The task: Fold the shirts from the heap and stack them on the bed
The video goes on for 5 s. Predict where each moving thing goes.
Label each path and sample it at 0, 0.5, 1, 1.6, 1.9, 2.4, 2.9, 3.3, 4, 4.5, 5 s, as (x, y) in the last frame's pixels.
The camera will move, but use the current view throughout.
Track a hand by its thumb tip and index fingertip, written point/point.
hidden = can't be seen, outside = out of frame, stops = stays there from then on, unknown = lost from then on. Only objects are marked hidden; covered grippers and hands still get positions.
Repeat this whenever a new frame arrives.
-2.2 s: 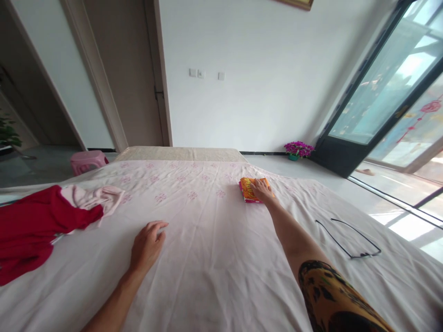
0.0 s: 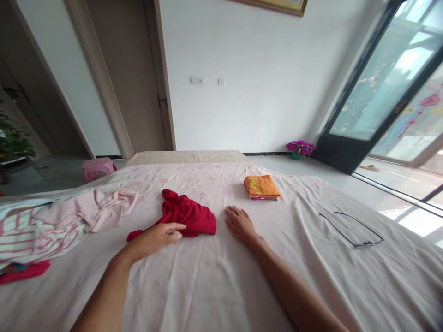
red T-shirt with white lettering: (181, 217) (182, 218) (187, 217) (187, 217) (187, 220) (185, 223) (205, 224) (205, 226) (189, 231) (186, 232) (187, 223)
left hand: (181, 236)/(187, 227) (165, 222)/(165, 219) (196, 238)/(200, 236) (190, 231)/(192, 228) (196, 238)/(198, 239) (193, 248)/(205, 240) (201, 245)/(204, 241) (187, 231)/(186, 220) (153, 217)/(148, 212) (159, 207)/(160, 209) (139, 195)/(138, 193)
right hand: (227, 220)/(225, 211) (228, 220)/(225, 211) (228, 220)/(225, 211) (228, 220)/(225, 211) (224, 215)/(221, 211) (192, 211)/(193, 210) (247, 198)/(242, 199) (224, 222)/(219, 215) (231, 211)/(229, 204) (213, 206)/(213, 207) (222, 184)/(223, 183)

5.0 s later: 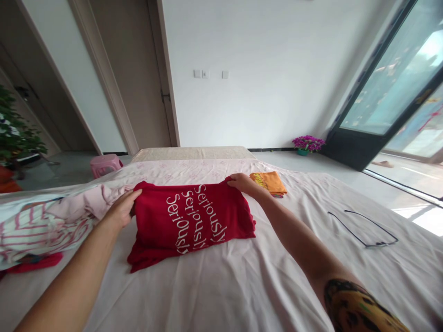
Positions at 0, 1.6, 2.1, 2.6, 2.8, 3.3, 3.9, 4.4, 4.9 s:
red T-shirt with white lettering: (192, 219) (194, 209) (196, 215) (198, 214) (199, 214) (199, 215) (197, 214) (198, 209) (202, 201)
left hand: (145, 191)/(143, 189) (134, 233)/(133, 233) (135, 249)/(140, 244) (177, 214)/(173, 205) (176, 219)/(172, 207) (175, 223)/(173, 209) (146, 269)/(152, 254) (142, 236)/(144, 234) (160, 208)/(152, 199)
right hand: (228, 181)/(228, 180) (253, 227)/(239, 226) (262, 224)/(256, 228) (242, 198)/(242, 194) (250, 198)/(247, 195) (240, 208)/(238, 199) (226, 219)/(222, 221) (231, 203)/(229, 208) (248, 195)/(248, 193)

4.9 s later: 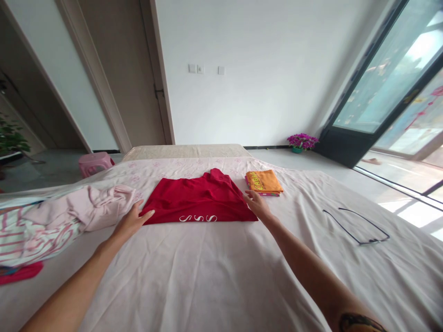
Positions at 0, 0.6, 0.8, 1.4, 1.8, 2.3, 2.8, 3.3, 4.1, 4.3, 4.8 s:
red T-shirt with white lettering: (197, 201) (194, 218) stops
left hand: (153, 210)/(144, 200) (136, 240)/(140, 227) (138, 232)/(137, 225) (146, 214)/(144, 214) (159, 218)/(163, 210) (166, 234)/(165, 217) (161, 239)/(160, 222) (160, 238)/(160, 222) (138, 233)/(135, 231) (140, 238)/(137, 238) (140, 242)/(135, 242)
right hand: (244, 195)/(245, 192) (260, 227)/(250, 216) (254, 214)/(250, 208) (233, 188)/(232, 189) (230, 193)/(228, 185) (235, 213)/(235, 201) (239, 214)/(240, 202) (241, 213)/(239, 203) (256, 208)/(252, 203) (247, 212)/(251, 210) (244, 212)/(247, 215)

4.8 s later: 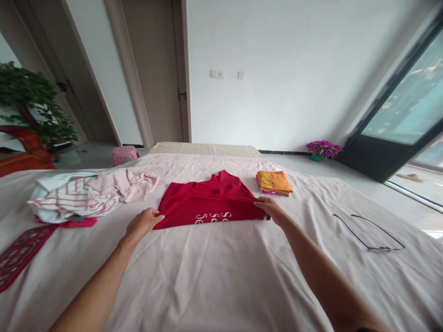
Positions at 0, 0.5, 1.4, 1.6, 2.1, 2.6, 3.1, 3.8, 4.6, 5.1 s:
red T-shirt with white lettering: (210, 201) (210, 200) (211, 201) (210, 203) (209, 205) (211, 204) (211, 205) (207, 206) stops
left hand: (163, 216)/(159, 216) (167, 215)/(164, 217) (169, 213)/(171, 212) (166, 219)/(168, 221) (167, 206)/(164, 206) (183, 215)/(184, 212) (179, 211)/(179, 212) (176, 198)/(174, 194) (172, 182)/(171, 184) (174, 184)/(173, 185)
right hand: (252, 203)/(254, 206) (253, 210)/(251, 207) (254, 207)/(251, 203) (258, 209)/(254, 205) (255, 214)/(253, 203) (254, 211)/(255, 202) (258, 204)/(257, 200) (233, 200)/(234, 190) (234, 200)/(233, 190) (234, 176)/(231, 175)

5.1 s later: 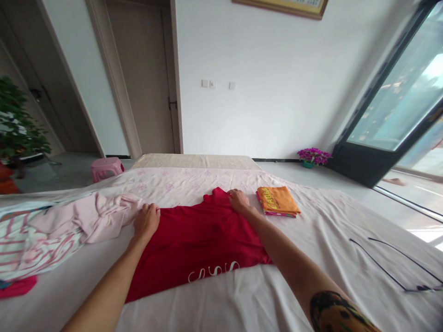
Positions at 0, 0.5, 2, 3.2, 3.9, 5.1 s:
red T-shirt with white lettering: (201, 243) (200, 243) (202, 256) (203, 258) (207, 253) (206, 253)
left hand: (158, 210)/(157, 211) (158, 209)/(157, 210) (140, 262)/(145, 256) (128, 284)/(135, 283) (177, 250)/(178, 236) (177, 251)/(176, 233)
right hand: (231, 197)/(228, 194) (228, 194)/(226, 194) (260, 236)/(258, 222) (269, 253)/(262, 247) (260, 214)/(256, 213) (251, 230)/(248, 215)

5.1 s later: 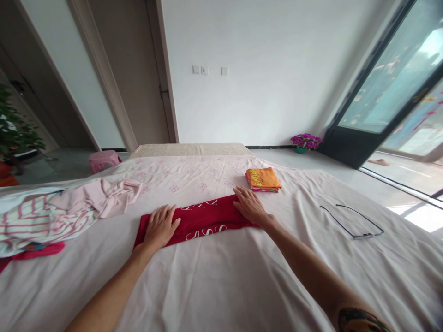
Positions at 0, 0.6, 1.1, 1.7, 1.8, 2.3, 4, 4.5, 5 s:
red T-shirt with white lettering: (201, 220) (198, 221) (178, 223) (177, 225) (177, 224) (177, 224) (180, 222) stops
left hand: (177, 220)/(175, 207) (153, 217)/(146, 216) (137, 210)/(131, 205) (224, 227)/(227, 225) (223, 221)/(224, 221) (217, 211)/(218, 214) unknown
right hand: (237, 201)/(236, 190) (260, 204)/(255, 200) (251, 217)/(248, 213) (249, 232)/(245, 229) (246, 228)/(241, 226) (246, 221)/(236, 224) (213, 213)/(213, 201) stops

